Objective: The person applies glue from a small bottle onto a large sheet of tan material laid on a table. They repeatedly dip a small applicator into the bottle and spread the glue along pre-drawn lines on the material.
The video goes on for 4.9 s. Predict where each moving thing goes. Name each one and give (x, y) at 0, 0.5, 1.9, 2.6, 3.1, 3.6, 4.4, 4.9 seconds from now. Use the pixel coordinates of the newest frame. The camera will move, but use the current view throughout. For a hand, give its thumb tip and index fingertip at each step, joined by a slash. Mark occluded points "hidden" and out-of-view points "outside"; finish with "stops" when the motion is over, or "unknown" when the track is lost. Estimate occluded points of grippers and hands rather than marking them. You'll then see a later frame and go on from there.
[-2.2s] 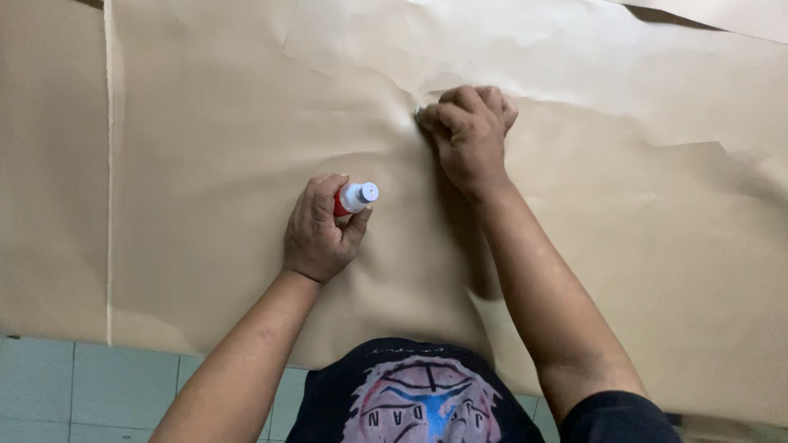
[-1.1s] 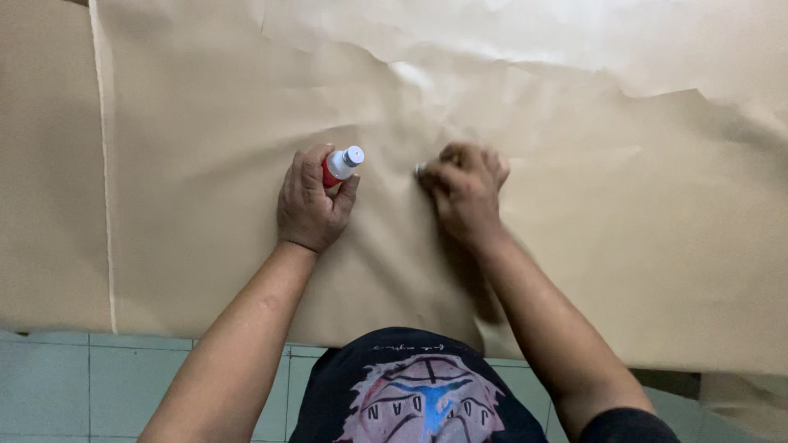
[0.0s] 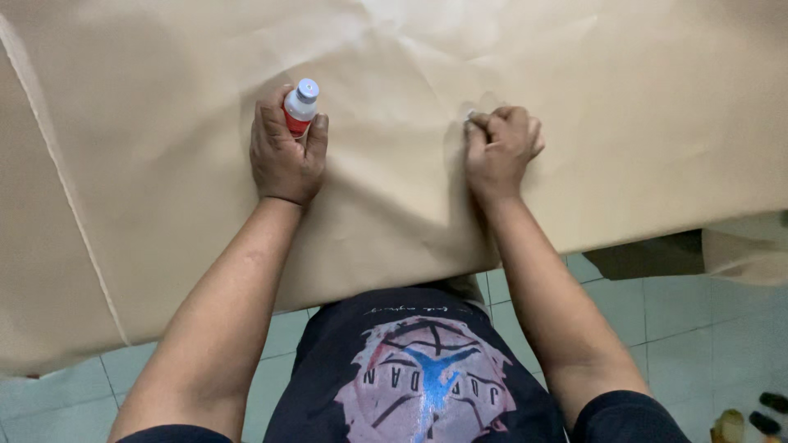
small white bottle with red label: (299, 108) (301, 107) (290, 122) (294, 113) (422, 146) (548, 191) (474, 173) (453, 173)
small whitish applicator wad: (473, 117) (489, 155) outside outside (536, 163) (567, 187) (630, 95) (601, 23)
left hand: (327, 104)/(288, 71) (327, 111)/(289, 77) (315, 119)/(276, 96) (318, 113)/(281, 85) (424, 164)/(415, 126) (533, 201)/(564, 168) (481, 182)/(472, 149) (464, 167)/(441, 146)
right hand: (449, 124)/(452, 119) (492, 142)/(495, 138) outside outside (553, 171)/(545, 157) (571, 200)/(565, 184) (630, 103)/(630, 97) (598, 20)/(598, 18)

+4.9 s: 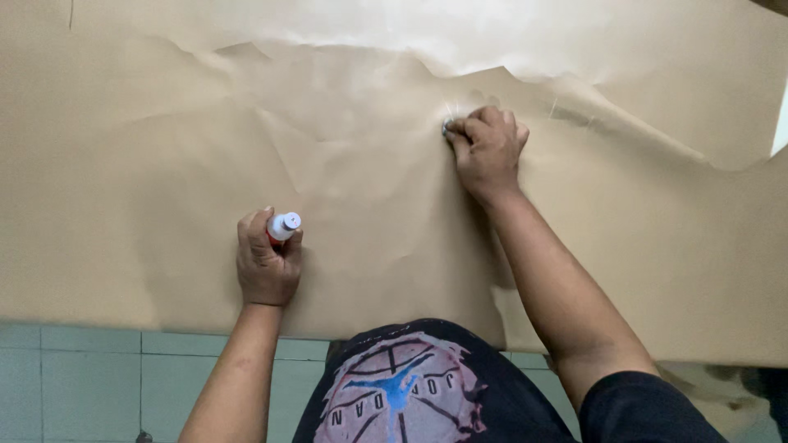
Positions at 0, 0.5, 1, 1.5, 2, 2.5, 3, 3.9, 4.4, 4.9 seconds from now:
small whitish applicator wad: (447, 128) (461, 158) (456, 174) (411, 81) (464, 202) (406, 233) (417, 232) (360, 172) (367, 163) (324, 210)
right hand: (443, 125)/(445, 123) (458, 163)/(463, 160) (456, 170)/(458, 167) (402, 74)/(407, 73) (452, 212)/(454, 209) (412, 230)/(414, 229) (413, 225)/(420, 224) (353, 176)/(358, 177) (363, 175)/(366, 175) (334, 220)/(334, 217)

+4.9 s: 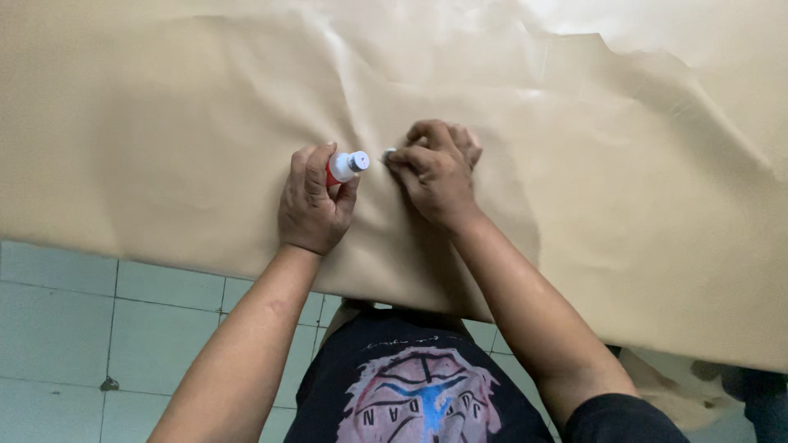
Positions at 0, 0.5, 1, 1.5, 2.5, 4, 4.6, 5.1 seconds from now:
small white bottle with red label: (343, 169) (342, 165) (351, 170) (574, 277) (460, 228) (426, 224) stops
small whitish applicator wad: (389, 155) (556, 244) (608, 285) (606, 275) (664, 140) (666, 59) (648, 77) (622, 111)
left hand: (355, 175)/(330, 142) (358, 172)/(334, 138) (363, 180)/(353, 143) (561, 289)/(594, 257) (466, 239)/(461, 205) (443, 233)/(425, 204) (442, 232)/(422, 203) (437, 234)/(417, 204)
right hand: (399, 169)/(400, 165) (569, 244)/(567, 236) (614, 288)/(616, 275) (616, 289)/(616, 268) (658, 147)/(658, 140) (675, 40)/(673, 45) (647, 75)/(645, 79) (614, 113)/(616, 113)

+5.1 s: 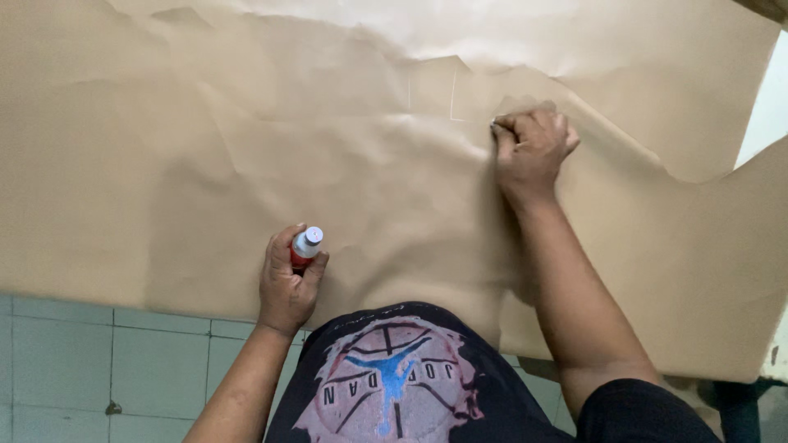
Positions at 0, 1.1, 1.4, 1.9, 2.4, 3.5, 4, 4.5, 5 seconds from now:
small white bottle with red label: (305, 247) (296, 252) (295, 253) (296, 252) (303, 249) (302, 244) (300, 244) (322, 248) (386, 265)
small whitish applicator wad: (495, 123) (435, 83) (401, 70) (454, 43) (402, 179) (457, 217) (462, 198) (510, 179) (422, 257)
left hand: (325, 254)/(301, 228) (318, 258)/(292, 230) (315, 258)/(290, 230) (316, 258)/(291, 230) (322, 256)/(298, 229) (323, 247)/(299, 226) (323, 246)/(297, 224) (335, 254)/(318, 230) (381, 275)/(390, 251)
right hand: (489, 126)/(489, 125) (432, 85)/(435, 80) (402, 73)/(404, 74) (448, 39)/(450, 41) (408, 178)/(409, 177) (460, 215)/(465, 215) (452, 211)/(453, 212) (505, 185)/(507, 184) (424, 271)/(421, 257)

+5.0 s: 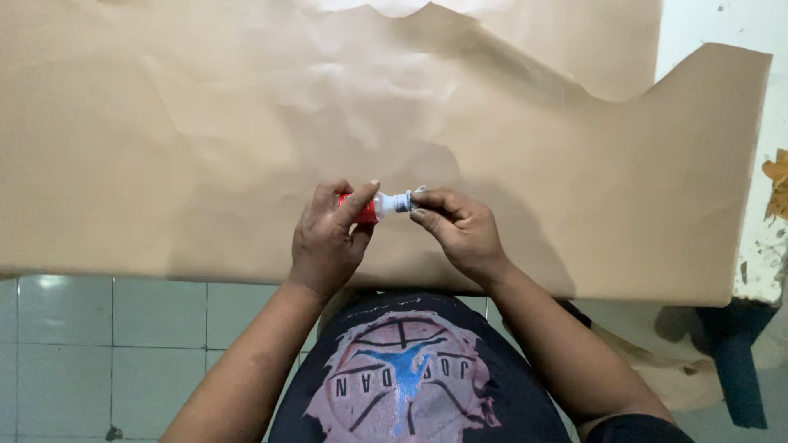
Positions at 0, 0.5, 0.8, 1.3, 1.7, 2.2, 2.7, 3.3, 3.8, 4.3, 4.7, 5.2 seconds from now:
small white bottle with red label: (373, 206) (365, 196) (354, 179) (313, 189) (313, 194) (320, 192) (330, 190) (380, 199) (429, 185) (459, 181) (420, 185) (403, 199)
small whitish applicator wad: (416, 198) (399, 202) (387, 184) (389, 50) (396, 62) (359, 83) (567, 99) (578, 26) (467, 164) (477, 191) (492, 143) (486, 158)
left hand: (370, 222)/(375, 184) (353, 204)/(376, 177) (338, 191)/(359, 163) (328, 194)/(304, 166) (330, 199)/(305, 169) (334, 197)/(308, 167) (347, 198)/(326, 168) (397, 199)/(375, 171) (433, 202)/(424, 162) (446, 190)/(475, 165) (426, 199)/(418, 164) (415, 204)/(399, 176)
right hand: (421, 214)/(416, 200) (402, 210)/(395, 197) (390, 193)/(382, 186) (393, 51)/(392, 46) (398, 67)/(401, 66) (362, 92)/(364, 90) (570, 102)/(572, 94) (583, 15)/(574, 17) (484, 162)/(481, 155) (484, 189)/(474, 182) (497, 148)/(494, 143) (489, 163)/(491, 163)

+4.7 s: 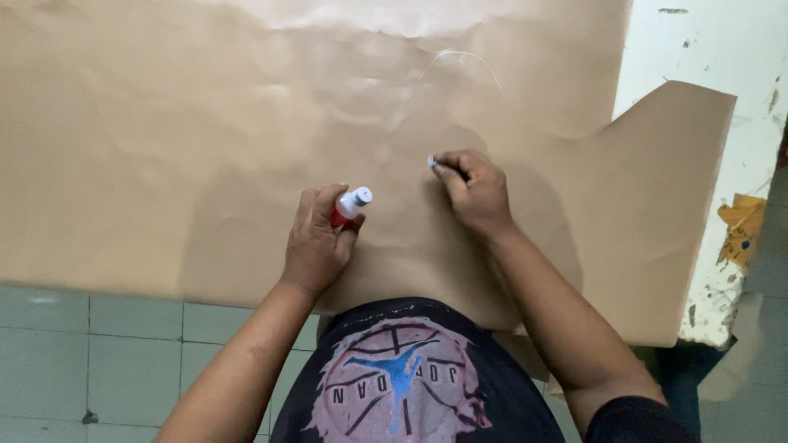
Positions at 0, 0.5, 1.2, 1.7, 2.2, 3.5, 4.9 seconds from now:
small white bottle with red label: (348, 207) (332, 220) (330, 219) (324, 222) (330, 227) (338, 233) (342, 219)
small whitish applicator wad: (432, 162) (425, 178) (480, 209) (485, 216) (515, 183) (467, 65) (389, 205)
left hand: (358, 220)/(345, 186) (347, 225)/(326, 196) (346, 225)/(325, 196) (341, 225)/(320, 198) (344, 231)/(324, 203) (352, 238)/(331, 206) (359, 223)/(335, 192)
right hand: (436, 168)/(434, 162) (428, 184)/(429, 183) (484, 211)/(486, 210) (499, 219)/(502, 215) (517, 186)/(521, 185) (465, 76)/(467, 77) (392, 193)/(392, 188)

